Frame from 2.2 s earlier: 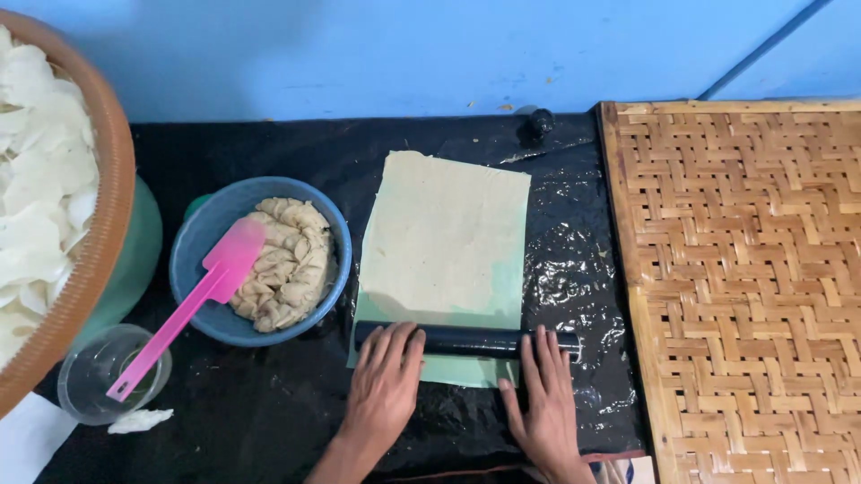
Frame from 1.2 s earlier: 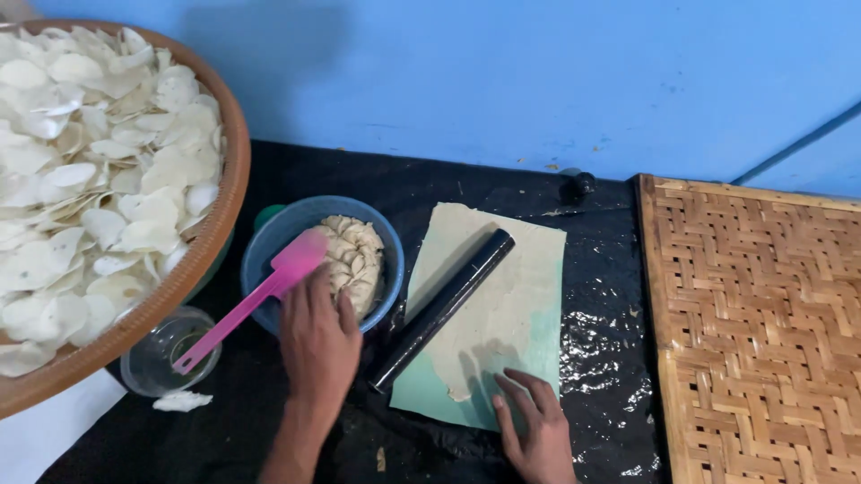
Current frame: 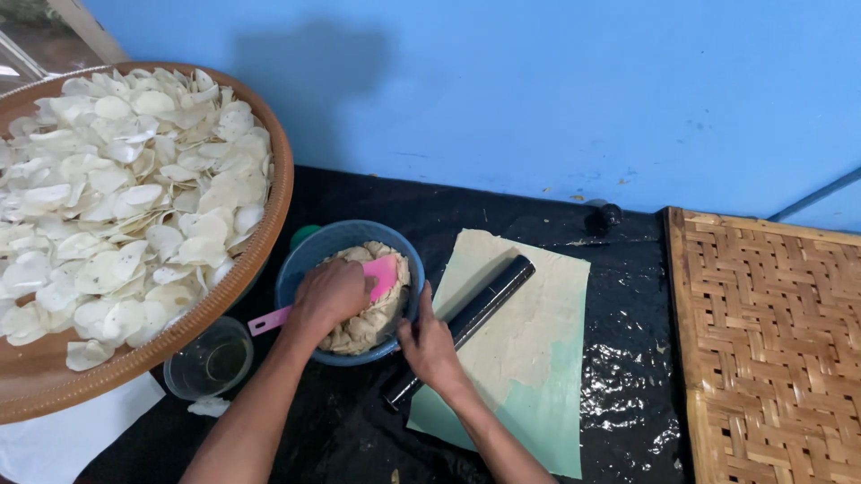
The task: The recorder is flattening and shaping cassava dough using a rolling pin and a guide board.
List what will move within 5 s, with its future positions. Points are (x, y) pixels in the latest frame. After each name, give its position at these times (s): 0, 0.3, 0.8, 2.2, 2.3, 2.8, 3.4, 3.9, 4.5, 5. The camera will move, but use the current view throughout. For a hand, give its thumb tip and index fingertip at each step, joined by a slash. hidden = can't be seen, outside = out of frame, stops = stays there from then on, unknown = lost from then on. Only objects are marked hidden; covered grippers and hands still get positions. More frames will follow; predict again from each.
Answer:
black rolling pin: (459, 332) (459, 332) (459, 332) (482, 317) (485, 315) (483, 317) (506, 313) (545, 325) (543, 328) (547, 320)
pink spatula: (327, 297) (333, 301) (334, 308) (362, 304) stops
small piece of dough: hidden hidden hidden (486, 244) (514, 246) (569, 333) (574, 339) stops
left hand: (374, 281)/(355, 288) (378, 272)/(358, 282) (383, 276)/(365, 285) (467, 366)/(455, 336) (463, 366)/(454, 330) (460, 362)/(451, 321) (477, 357)/(472, 313) (508, 328)/(543, 307) (523, 360)/(540, 322) (534, 333)/(541, 299)
right hand: (403, 322)/(432, 281) (401, 320)/(431, 278) (406, 318)/(434, 276) (485, 245)/(487, 247) (515, 250)/(513, 250) (573, 347)/(570, 331) (581, 384)/(583, 361) (623, 312)/(634, 297) (590, 345)/(619, 314) (609, 300)/(630, 286)

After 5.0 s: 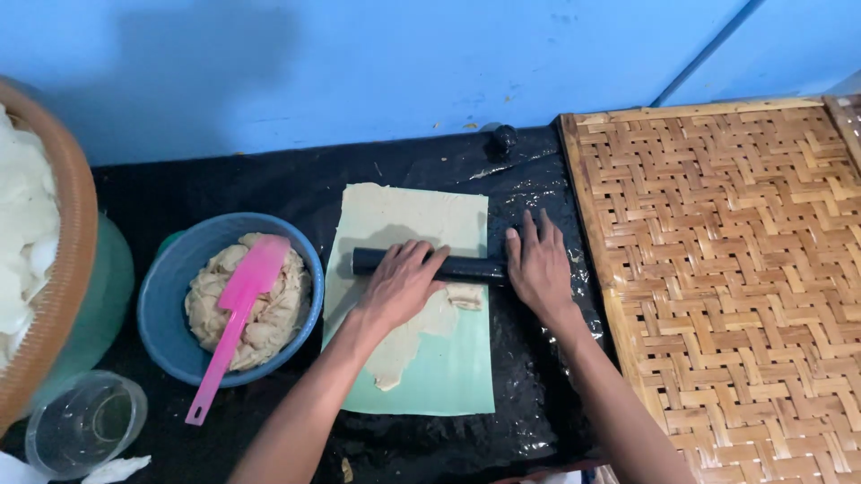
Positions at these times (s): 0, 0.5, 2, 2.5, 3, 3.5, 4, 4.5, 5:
black rolling pin: (455, 269) (448, 292) (446, 288) (447, 295) (450, 278) (445, 247) (447, 267) (459, 273) (453, 288)
left hand: (443, 287)/(444, 249) (435, 310)/(440, 276) (457, 266)/(444, 224) (461, 296)/(439, 239) (451, 282)/(437, 240) (461, 207)/(438, 166) (456, 241)/(427, 199) (459, 256)/(431, 214) (440, 307)/(445, 270)
right hand: (511, 233)/(530, 211) (503, 281)/(519, 251) (498, 266)/(508, 236) (496, 282)/(514, 246) (489, 281)/(501, 250) (488, 206)/(501, 179) (489, 238)/(508, 205) (436, 366)/(495, 226) (564, 277)/(567, 198)

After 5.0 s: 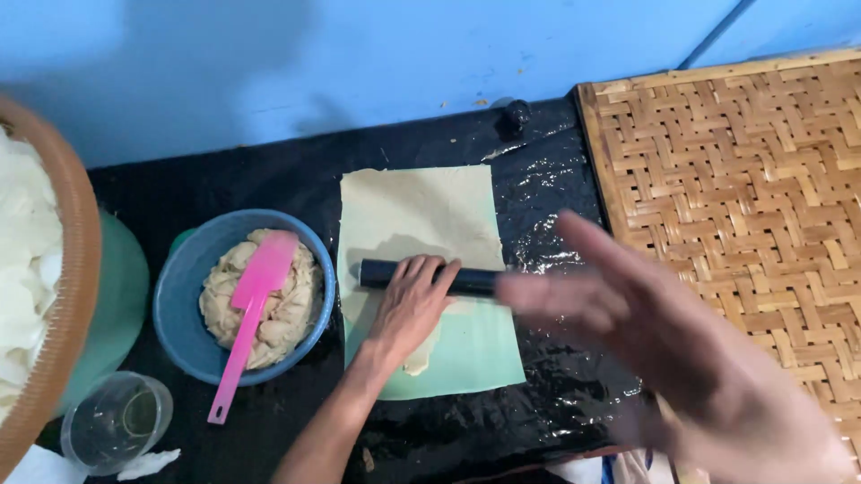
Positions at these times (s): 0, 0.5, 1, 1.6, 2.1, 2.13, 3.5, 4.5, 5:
black rolling pin: (464, 281) (450, 249) (448, 209) (451, 248) (451, 294) (451, 298) (442, 289) (442, 249) (442, 243)
green guide board with dough sheet: (426, 278) (426, 278) (426, 278) (426, 278) (426, 278) (426, 278) (426, 278) (407, 237) (411, 240)
left hand: (451, 300)/(455, 263) (442, 266)/(435, 227) (451, 172)/(420, 128) (449, 261)/(431, 216) (445, 333)/(438, 295) (445, 331)/(440, 291) (452, 305)/(433, 256) (434, 269)/(433, 235) (452, 226)/(428, 193)
right hand: (586, 295)/(588, 201) (497, 242)/(505, 213) (493, 159)/(515, 124) (502, 251)/(525, 212) (512, 344)/(527, 302) (513, 341)/(528, 301) (499, 303)/(524, 260) (460, 350)/(453, 323) (493, 195)/(507, 170)

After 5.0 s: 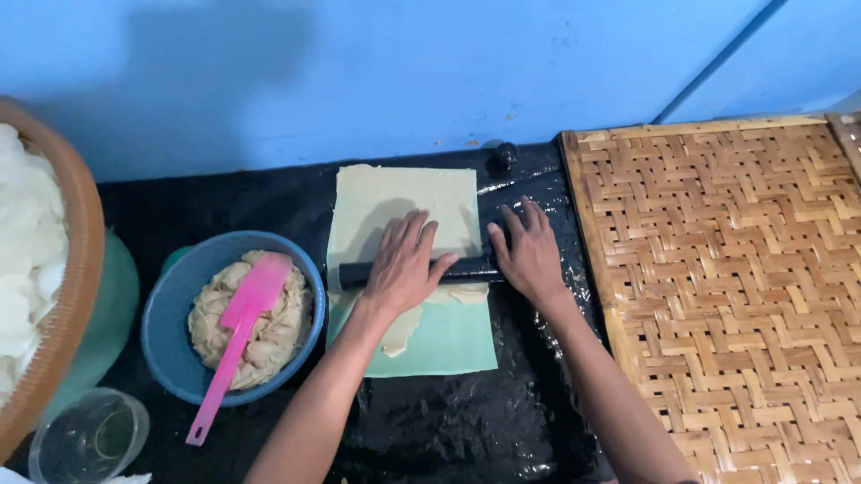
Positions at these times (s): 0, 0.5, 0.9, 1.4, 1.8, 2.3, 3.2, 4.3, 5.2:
black rolling pin: (441, 272) (444, 289) (444, 325) (449, 326) (448, 272) (442, 293) (446, 311) (442, 290) (446, 340)
left hand: (452, 255)/(431, 223) (444, 303)/(426, 255) (429, 367)/(432, 316) (440, 345)/(451, 312) (461, 281)/(440, 250) (449, 290)/(430, 247) (444, 326)/(436, 292) (453, 278)/(432, 237) (434, 365)/(430, 327)
right hand: (492, 228)/(507, 206) (499, 295)/(525, 256) (505, 367)/(527, 325) (512, 323)/(528, 320) (493, 237)/(515, 231) (496, 286)/(520, 249) (496, 316)/(503, 286) (489, 274)/(503, 239) (499, 381)/(518, 339)

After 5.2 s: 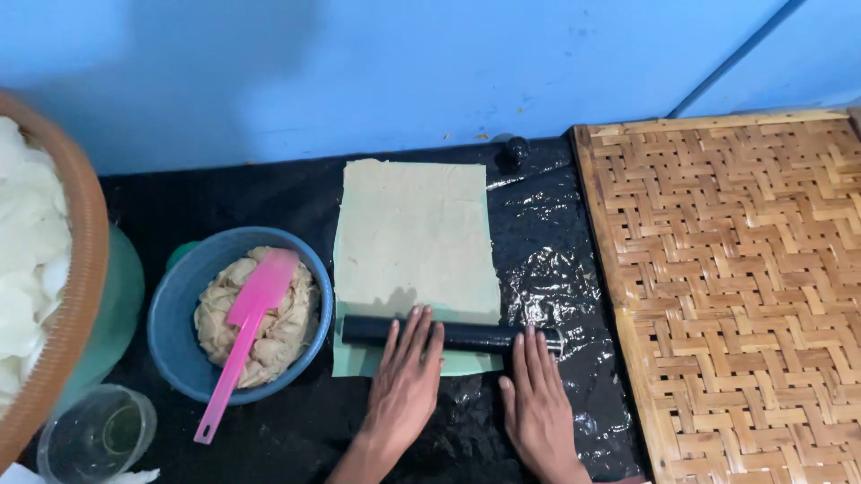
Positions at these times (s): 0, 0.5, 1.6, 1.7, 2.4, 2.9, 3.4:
black rolling pin: (452, 336) (441, 323) (350, 320) (352, 319) (313, 336) stops
pink spatula: (246, 336) (246, 336) (246, 336) (246, 336) (210, 358) (214, 328) (241, 316)
green guide board with dough sheet: (417, 266) (417, 266) (475, 285) (474, 282) (449, 304) stops
left hand: (440, 361)/(435, 323) (431, 346)/(419, 313) (363, 349)/(325, 318) (375, 365)/(344, 328) (218, 339)/(204, 350) (236, 304)/(231, 315) (259, 282)/(257, 308)
right hand: (505, 378)/(524, 335) (500, 373)/(529, 360) (568, 374)/(568, 359) (566, 373)/(567, 358) (309, 329)/(333, 281) (306, 331)/(317, 270) (293, 330)/(324, 277)

